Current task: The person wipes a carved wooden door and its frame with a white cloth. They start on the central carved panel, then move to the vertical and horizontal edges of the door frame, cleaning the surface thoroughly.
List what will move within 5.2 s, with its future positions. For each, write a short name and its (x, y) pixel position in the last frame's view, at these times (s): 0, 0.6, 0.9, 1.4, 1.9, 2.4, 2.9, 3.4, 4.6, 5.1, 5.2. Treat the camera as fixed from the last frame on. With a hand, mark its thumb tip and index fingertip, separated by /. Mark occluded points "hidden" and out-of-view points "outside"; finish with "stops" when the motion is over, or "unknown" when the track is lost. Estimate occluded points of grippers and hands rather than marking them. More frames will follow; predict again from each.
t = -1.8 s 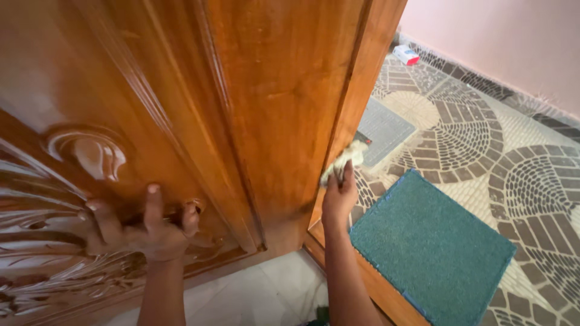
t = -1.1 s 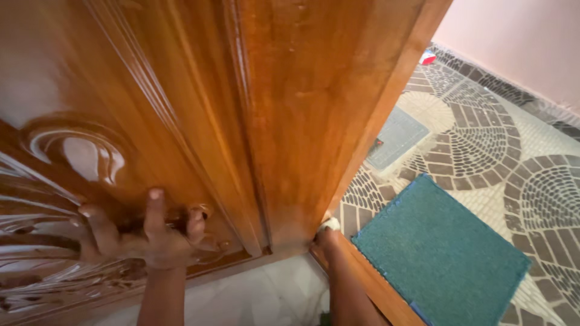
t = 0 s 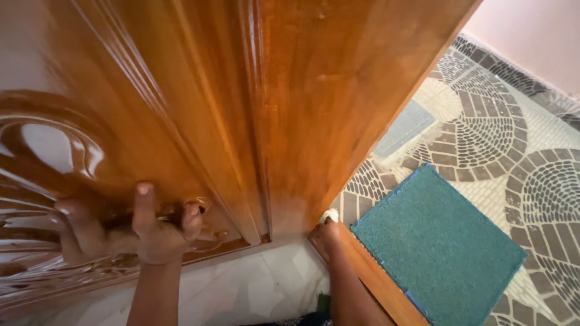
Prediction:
white cloth: (330, 216) (327, 218) (383, 203) (454, 255) outside outside outside (390, 290) outside outside (397, 312)
left hand: (192, 207)/(146, 190) (201, 216)/(147, 184) (199, 209)/(162, 177) (189, 207)/(158, 181) (226, 211)/(199, 189) outside outside (455, 318)/(456, 290) outside outside outside
right hand: (319, 218)/(315, 219) (323, 209)/(321, 210) (384, 208)/(385, 207) (475, 280)/(465, 250) outside outside outside (376, 317)/(386, 307) outside outside (386, 324)/(387, 322)

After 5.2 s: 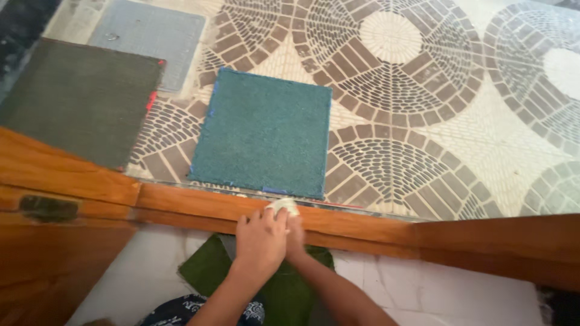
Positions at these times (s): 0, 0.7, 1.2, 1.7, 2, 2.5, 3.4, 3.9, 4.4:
white cloth: (285, 208) (413, 284) (431, 299) (353, 233) (537, 222) outside outside outside hidden
left hand: (284, 229)/(280, 208) (287, 276)/(287, 261) (423, 304)/(412, 259) (359, 233)/(350, 213) (551, 230)/(530, 190) outside unknown
right hand: (282, 224)/(283, 222) (417, 279)/(417, 279) (483, 257)/(527, 231) outside outside outside outside outside outside

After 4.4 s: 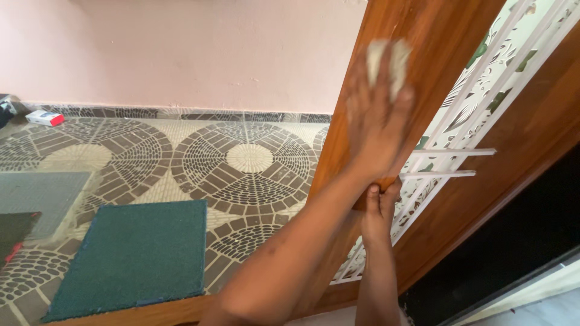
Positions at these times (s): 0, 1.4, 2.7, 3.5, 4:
white cloth: (387, 66) (405, 52) (369, 213) (381, 179) (339, 229)
left hand: (397, 99)/(376, 60) (401, 87)/(454, 62) (334, 246)/(370, 223) (278, 245)/(293, 201) (266, 244)/(261, 194)
right hand: (376, 184)/(391, 168) (382, 188)/(382, 171) (346, 223)/(369, 213) (337, 187)/(377, 164) (309, 249)/(320, 223)

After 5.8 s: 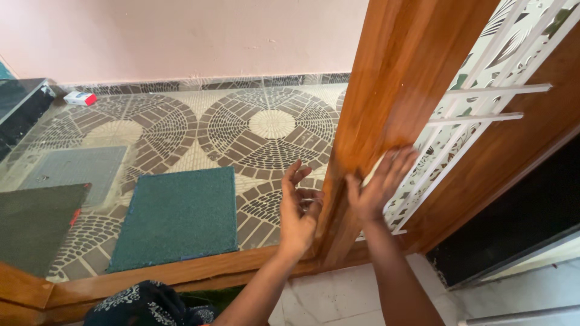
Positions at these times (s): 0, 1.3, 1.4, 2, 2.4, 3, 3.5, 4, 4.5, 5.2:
white cloth: (382, 169) (374, 198) (373, 205) (351, 202) (393, 131) (379, 159) (375, 162) (350, 215) (362, 192) (370, 203)
left hand: (319, 201)/(296, 162) (311, 201)/(290, 170) (311, 202)/(291, 171) (320, 226)/(310, 203) (316, 243)/(311, 230) (315, 251)/(310, 230) (314, 249)/(307, 229) (320, 228)/(307, 206) (351, 196)/(350, 158) (361, 190)/(358, 175)
right hand: (352, 177)/(390, 154) (340, 206)/(370, 187) (337, 215)/(362, 193) (324, 216)/(332, 194) (359, 150)/(371, 129) (347, 173)/(343, 155) (349, 170)/(350, 158) (335, 231)/(330, 216) (379, 182)/(385, 173) (382, 187)/(377, 180)

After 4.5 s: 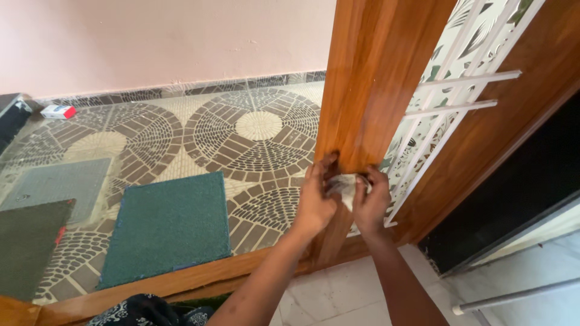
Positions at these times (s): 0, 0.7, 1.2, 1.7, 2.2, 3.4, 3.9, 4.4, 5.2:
white cloth: (348, 188) (355, 199) (385, 136) (341, 209) (363, 190) (350, 196) (349, 204) (356, 194) (358, 180)
left hand: (337, 193)/(333, 155) (345, 186)/(342, 171) (325, 182)/(320, 162) (324, 184)/(321, 169) (320, 180)/(317, 166) (320, 182)/(321, 171) (323, 184)/(323, 170) stops
right hand: (364, 178)/(369, 169) (367, 183)/(361, 176) (369, 157)/(392, 136) (319, 233)/(333, 208) (332, 209)/(356, 190) (319, 216)/(345, 193) (325, 217)/(344, 199) (335, 200)/(356, 189) (325, 203)/(350, 184)

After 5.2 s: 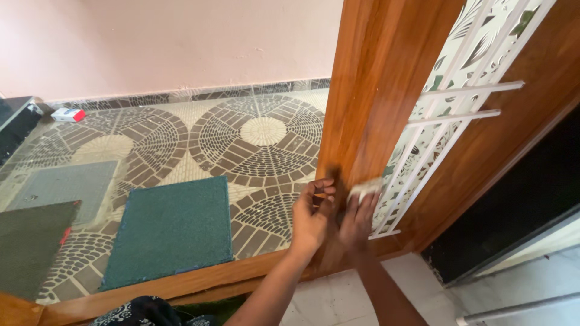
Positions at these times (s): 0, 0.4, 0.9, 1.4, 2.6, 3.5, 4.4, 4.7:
white cloth: (365, 190) (355, 218) (362, 198) (380, 154) (374, 159) (378, 186) (361, 184) (362, 148)
left hand: (328, 197)/(330, 182) (329, 199)/(330, 184) (327, 200)/(328, 183) (325, 196)/(324, 178) (322, 194)/(321, 178) (324, 196)/(324, 180) (325, 200)/(325, 182) (341, 202)/(332, 167)
right hand: (332, 212)/(357, 194) (332, 232)/(349, 215) (334, 214)/(356, 196) (343, 182)/(369, 161) (352, 178)/(363, 161) (339, 201)/(373, 183) (339, 201)/(349, 185) (339, 182)/(345, 156)

